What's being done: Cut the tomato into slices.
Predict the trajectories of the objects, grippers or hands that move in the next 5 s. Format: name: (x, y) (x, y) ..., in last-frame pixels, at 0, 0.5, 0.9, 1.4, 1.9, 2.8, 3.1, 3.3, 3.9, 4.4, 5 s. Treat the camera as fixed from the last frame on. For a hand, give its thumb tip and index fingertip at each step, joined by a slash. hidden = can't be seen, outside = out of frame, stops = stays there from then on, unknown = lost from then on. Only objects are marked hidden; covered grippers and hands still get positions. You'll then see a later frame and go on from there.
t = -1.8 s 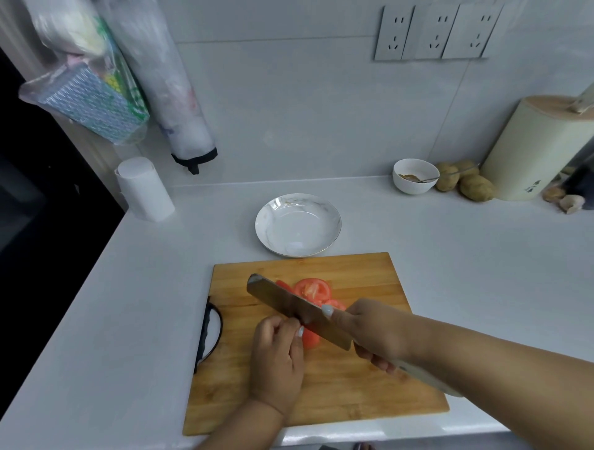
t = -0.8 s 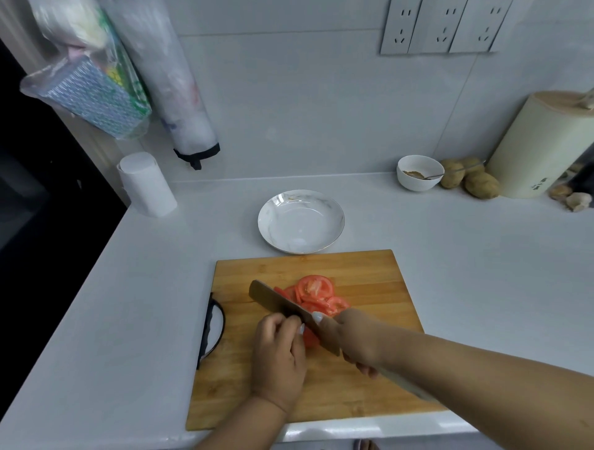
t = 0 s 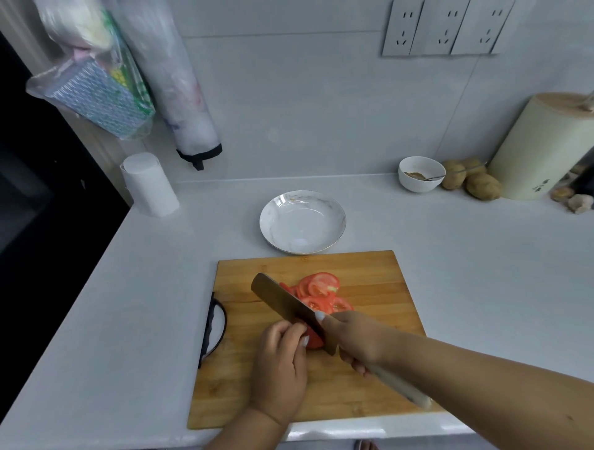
kitchen knife with white handle: (306, 317) (302, 317) (332, 329) (331, 336) (326, 333) (294, 323) (298, 326) (298, 326) (313, 336) (321, 348) (302, 332)
left hand: (304, 337)/(308, 327) (302, 338)/(305, 329) (302, 337)/(306, 328) (304, 337)/(306, 328) (302, 336)/(307, 327) (298, 338)/(303, 331) (296, 339)/(302, 332) (297, 344)/(301, 336) stops
right hand: (314, 308)/(327, 342) (312, 309)/(328, 343) (343, 315)/(367, 353) (339, 324)/(366, 366) (335, 320)/(357, 359) (310, 328)/(312, 338) (309, 317)/(310, 337) (309, 315)/(317, 344) (332, 318)/(344, 356) (334, 331)/(357, 372) (311, 318)/(331, 358)

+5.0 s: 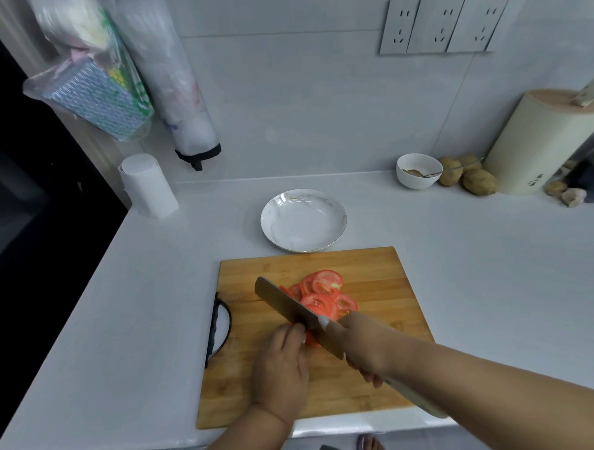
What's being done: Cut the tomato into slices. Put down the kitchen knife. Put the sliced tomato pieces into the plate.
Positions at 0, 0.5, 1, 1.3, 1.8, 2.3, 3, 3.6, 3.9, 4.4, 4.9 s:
kitchen knife with white handle: (314, 328) (301, 318) (324, 310) (344, 311) (367, 301) (392, 288) (363, 265) (373, 303) stops
stack of tomato slices with rounded end: (311, 338) (318, 306) (313, 329) (313, 329) (313, 329) (313, 329) (313, 329) (311, 323) (314, 319) (307, 265) (308, 225)
small tomato end piece: hidden hidden hidden (308, 315) (325, 299) (313, 268) (299, 233) (300, 231) (300, 231) (300, 231) hidden
left hand: (303, 346)/(308, 333) (316, 356)/(318, 344) (302, 333)/(298, 324) (292, 305)/(286, 296) (317, 301)/(323, 297) (309, 274)/(312, 269) (294, 233)/(295, 232) (320, 323)/(311, 287) (323, 337)/(307, 302) (308, 279)/(296, 263) (301, 229)/(288, 220)
right hand: (318, 315)/(338, 354) (310, 306)/(322, 351) (333, 310)/(345, 334) (360, 328)/(365, 312) (375, 320)/(387, 312) (403, 316)/(400, 312) (351, 275)/(364, 270) (329, 301)/(331, 277) (321, 317)/(329, 295) (316, 275)/(319, 272) (320, 232)/(322, 232)

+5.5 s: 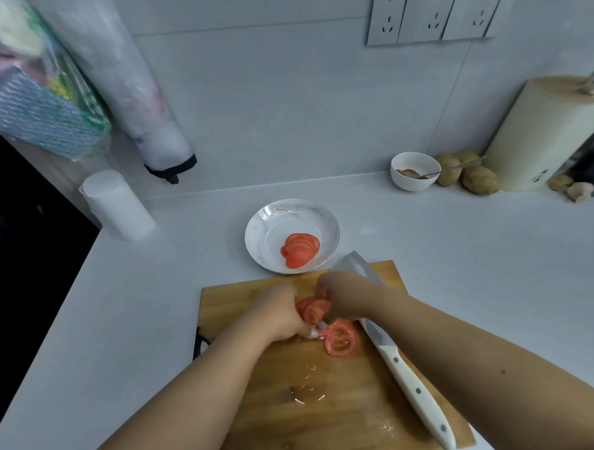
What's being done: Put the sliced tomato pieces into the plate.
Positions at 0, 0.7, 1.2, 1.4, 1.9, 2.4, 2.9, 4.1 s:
bunch of loose tomato slices: (313, 310) (310, 311) (304, 242) (288, 232) (280, 236) stops
single round tomato slice: (341, 339) (341, 339) (341, 339) (341, 339) (341, 339) (336, 337) (343, 344) (307, 232)
left hand: (318, 335)/(297, 296) (304, 333)/(293, 320) (280, 259)/(271, 250) (273, 256)/(265, 241) (285, 262)/(289, 253) (342, 365)/(335, 321) (335, 358)/(327, 327) (279, 250)/(279, 243)
right hand: (325, 322)/(326, 300) (315, 324)/(322, 313) (301, 250)/(311, 249) (282, 234)/(299, 235) (303, 245)/(305, 238) (338, 342)/(333, 319) (341, 333)/(332, 324) (315, 230)/(317, 238)

